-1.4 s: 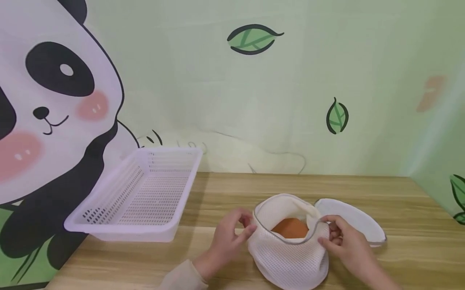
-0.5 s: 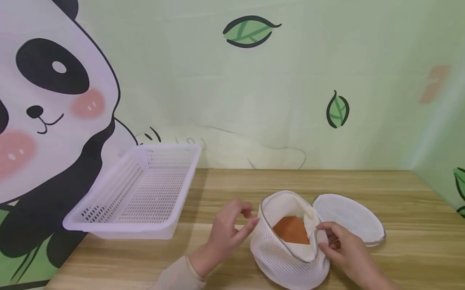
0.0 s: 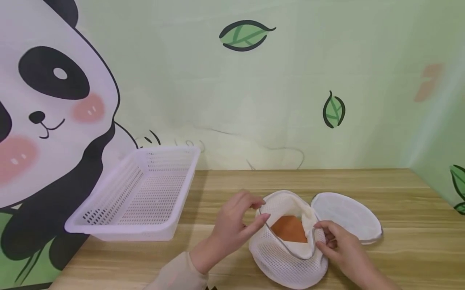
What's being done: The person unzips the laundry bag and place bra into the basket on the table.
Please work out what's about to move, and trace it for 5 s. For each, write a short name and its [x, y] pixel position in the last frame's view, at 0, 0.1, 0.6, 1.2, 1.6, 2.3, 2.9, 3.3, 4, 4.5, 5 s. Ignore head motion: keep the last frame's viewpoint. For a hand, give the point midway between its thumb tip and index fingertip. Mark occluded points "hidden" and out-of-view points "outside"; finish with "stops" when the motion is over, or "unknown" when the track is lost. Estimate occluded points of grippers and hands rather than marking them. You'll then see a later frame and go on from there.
orange bra with black straps: [289, 230] [289, 230] [289, 230] [289, 230] [289, 230] [289, 230] [284, 230] [282, 230] stops
left hand: [261, 203] [265, 202] [292, 207] [305, 214] [297, 218] [287, 219] [277, 215] [275, 217] stops

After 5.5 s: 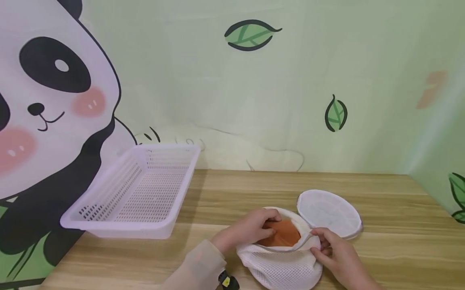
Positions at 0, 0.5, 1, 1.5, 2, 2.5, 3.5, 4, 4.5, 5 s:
orange bra with black straps: [281, 234] [280, 231] [278, 225] [277, 221] [276, 216] [274, 209] [269, 191] [266, 185] [250, 170] [223, 160]
left hand: [272, 222] [271, 219] [266, 211] [262, 205] [259, 198] [254, 192] [243, 178] [239, 172] [225, 158] [202, 147]

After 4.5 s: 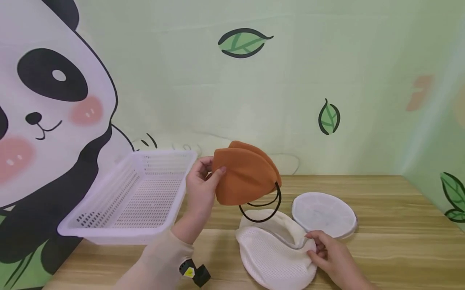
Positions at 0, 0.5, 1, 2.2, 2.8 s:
orange bra with black straps: [246, 174] [219, 165] [182, 152] [142, 174] [146, 197]
left hand: [221, 163] [198, 153] [165, 142] [129, 160] [140, 182]

